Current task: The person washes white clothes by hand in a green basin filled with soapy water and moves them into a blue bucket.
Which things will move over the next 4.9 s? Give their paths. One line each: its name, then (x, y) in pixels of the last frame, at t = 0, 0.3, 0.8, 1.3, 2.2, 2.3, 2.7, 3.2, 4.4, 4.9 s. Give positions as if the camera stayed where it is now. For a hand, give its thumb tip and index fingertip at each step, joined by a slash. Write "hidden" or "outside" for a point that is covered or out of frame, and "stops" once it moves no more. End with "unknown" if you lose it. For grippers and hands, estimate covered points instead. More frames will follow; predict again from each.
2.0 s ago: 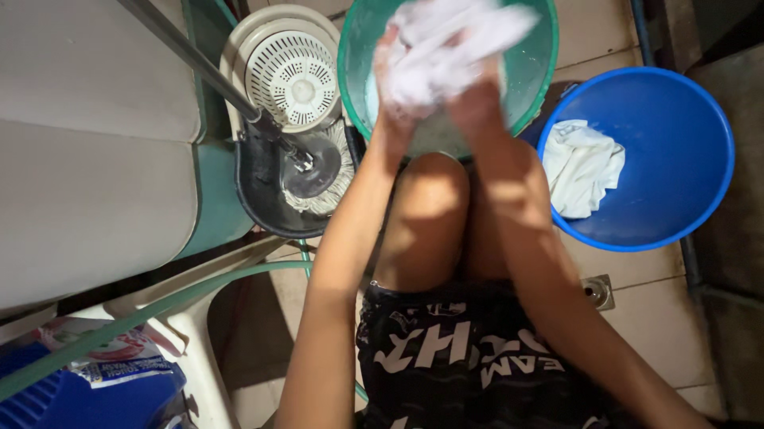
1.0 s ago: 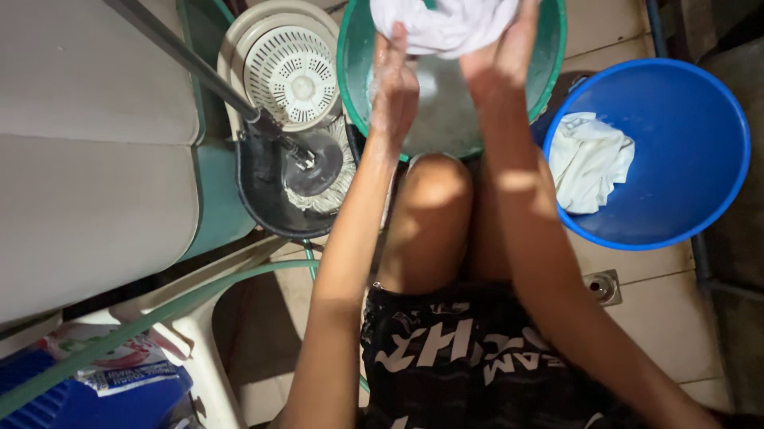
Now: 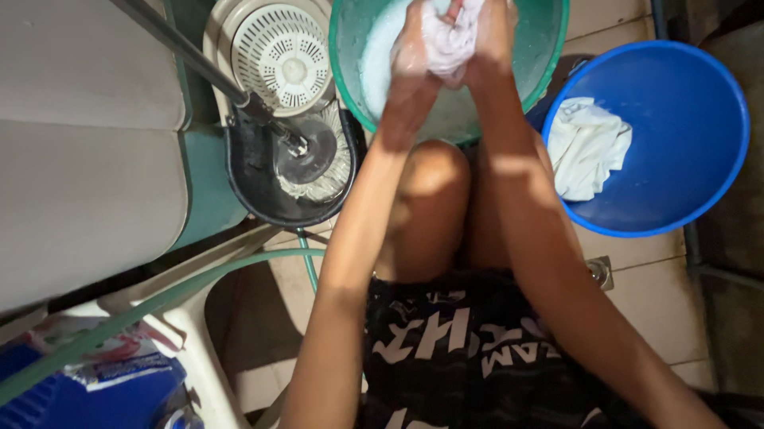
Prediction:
small white garment: (450, 38) (448, 37) (466, 48) (454, 36) (433, 30) (431, 35) (440, 89) (441, 134) (446, 47) (429, 47)
left hand: (434, 19)/outside (444, 76)/(438, 20) (425, 85)/(413, 23) (381, 43)/(409, 31) (407, 22)/(397, 11) (413, 34)/(403, 22) (432, 121)/(426, 114) (443, 123)/(444, 114) (453, 67)/(459, 33) (409, 65)/(405, 27)
right hand: (468, 0)/outside (463, 31)/(466, 39) (511, 6)/(506, 4) (537, 2)/outside unknown

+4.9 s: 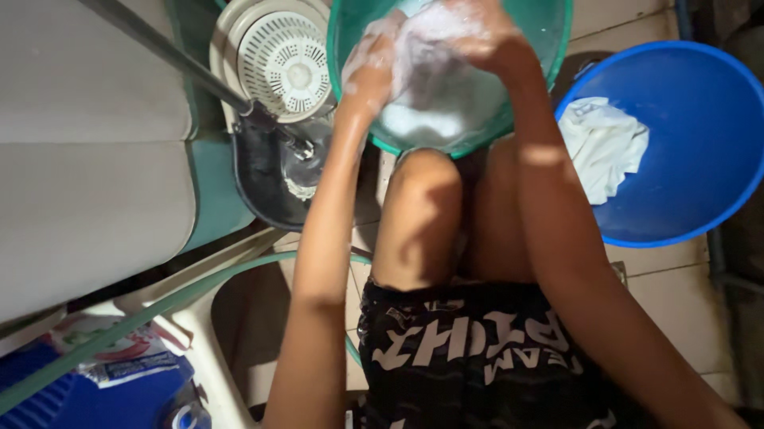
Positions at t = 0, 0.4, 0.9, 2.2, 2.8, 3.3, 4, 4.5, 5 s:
small white garment: (427, 45) (429, 34) (430, 46) (420, 47) (441, 45) (448, 37) (435, 41) (450, 33) (438, 13)
left hand: (407, 63)/(402, 25) (396, 49)/(408, 28) (450, 40)/(455, 12) (436, 16)/outside (450, 43)/(455, 14) (411, 41)/(428, 19) (447, 39)/(451, 8) (421, 48)/(438, 24) outside
right hand: (441, 43)/(441, 19) (475, 25)/(477, 1) (453, 36)/(456, 10) (456, 26)/outside (454, 60)/(467, 5) outside (453, 14)/outside outside (432, 21)/outside

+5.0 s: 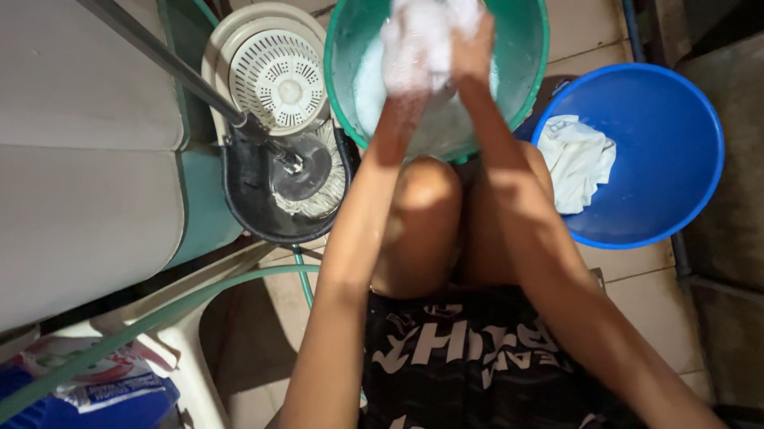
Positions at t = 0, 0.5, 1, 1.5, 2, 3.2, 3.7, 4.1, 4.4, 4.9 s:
small white garment: (427, 38) (428, 64) (462, 77) (417, 18) (421, 45) (430, 92) (433, 47) (452, 80) (447, 54) (445, 42)
left hand: (434, 22)/outside (438, 48)/(451, 37) (465, 73)/(464, 40) (382, 9)/outside (402, 23)/(401, 5) (464, 90)/(461, 71) (423, 65)/(430, 65) (455, 38)/(460, 37) (455, 21)/(444, 12) (435, 21)/(441, 18)
right hand: (422, 45)/(436, 22) (386, 112)/(385, 101) (449, 40)/(442, 40) (438, 50)/(442, 20) (435, 54)/(444, 23) (421, 78)/(421, 41) (394, 116)/(388, 108) (407, 58)/(417, 65) (452, 22)/(434, 42) (467, 12)/(475, 6)

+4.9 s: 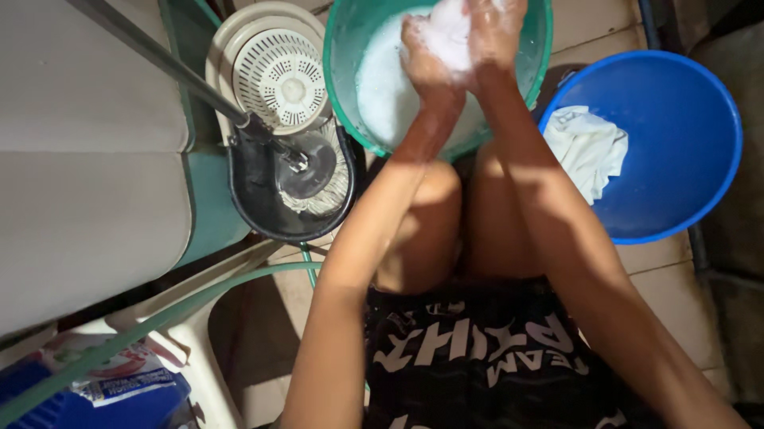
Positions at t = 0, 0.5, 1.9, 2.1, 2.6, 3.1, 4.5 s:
small white garment: (449, 36) (443, 72) hidden hidden hidden (435, 140) (404, 51)
left hand: (438, 14)/(445, 11) (476, 70)/(471, 40) (451, 81)/(448, 85) (419, 120)/(419, 105) (442, 150)/(442, 133) (408, 148)/(408, 140) (438, 22)/(431, 7)
right hand: (471, 4)/outside (425, 49)/(429, 52) (478, 99)/(474, 99) (453, 116)/(459, 117) (440, 113)/(446, 113) (458, 114)/(462, 114) (437, 21)/(441, 16)

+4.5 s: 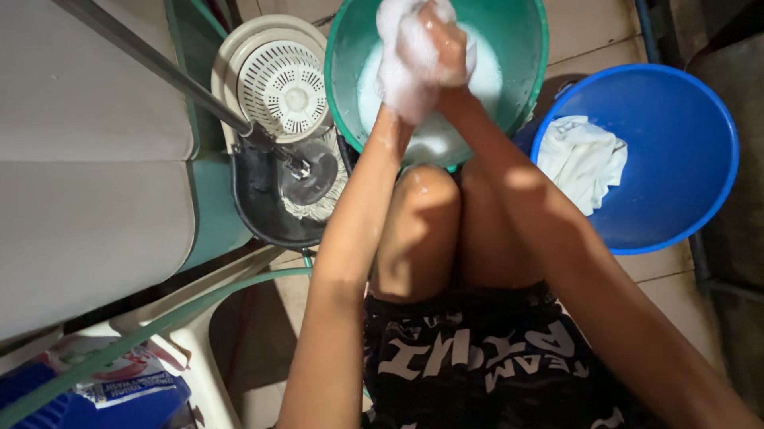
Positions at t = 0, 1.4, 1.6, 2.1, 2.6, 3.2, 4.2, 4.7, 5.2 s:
small white garment: (412, 57) (436, 82) (416, 82) (429, 73) (447, 67) (455, 148) (437, 60) (412, 92) (466, 69)
left hand: (446, 29)/(439, 15) (413, 78)/(410, 59) (368, 67)/(363, 52) (409, 37)/(415, 34) (446, 63)/(451, 57) (426, 162)/(424, 157) (354, 81)/(348, 65) (360, 66)/(364, 50) (419, 86)/(428, 60)
right hand: (444, 29)/(448, 24) (468, 66)/(472, 57) (471, 66)/(467, 63) (467, 43)/(457, 38) (494, 28)/(496, 28) (478, 142)/(478, 135) (502, 53)/(518, 35) (478, 118)/(476, 104) (538, 45)/(531, 33)

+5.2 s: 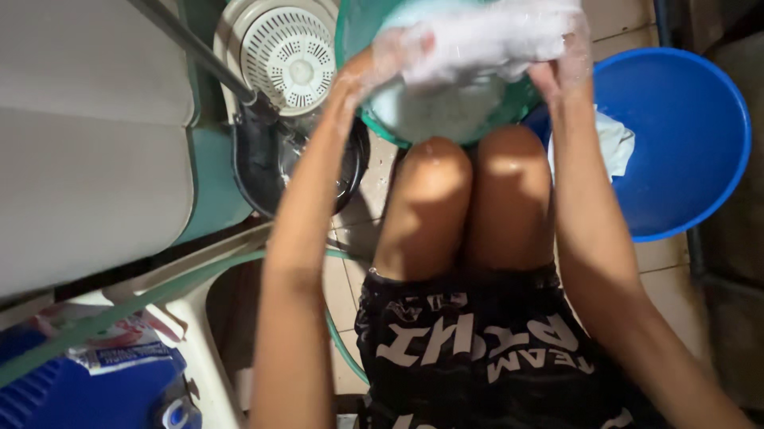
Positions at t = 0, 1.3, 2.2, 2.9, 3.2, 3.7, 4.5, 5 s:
small white garment: (477, 43) (455, 33) (463, 33) (434, 16) (446, 25) (465, 46) (420, 46) (440, 57)
left hand: (428, 58)/(438, 32) (420, 58)/(422, 23) (463, 49)/outside (431, 3)/outside (461, 4)/outside (449, 51)/(463, 37) (367, 10)/outside (393, 59)/(397, 39)
right hand: (555, 21)/(548, 8) (479, 36)/(484, 17) (476, 7)/(489, 13) (447, 46)/outside (436, 10)/outside (489, 19)/(482, 14) (490, 38)/(490, 34) (488, 45)/(482, 41)

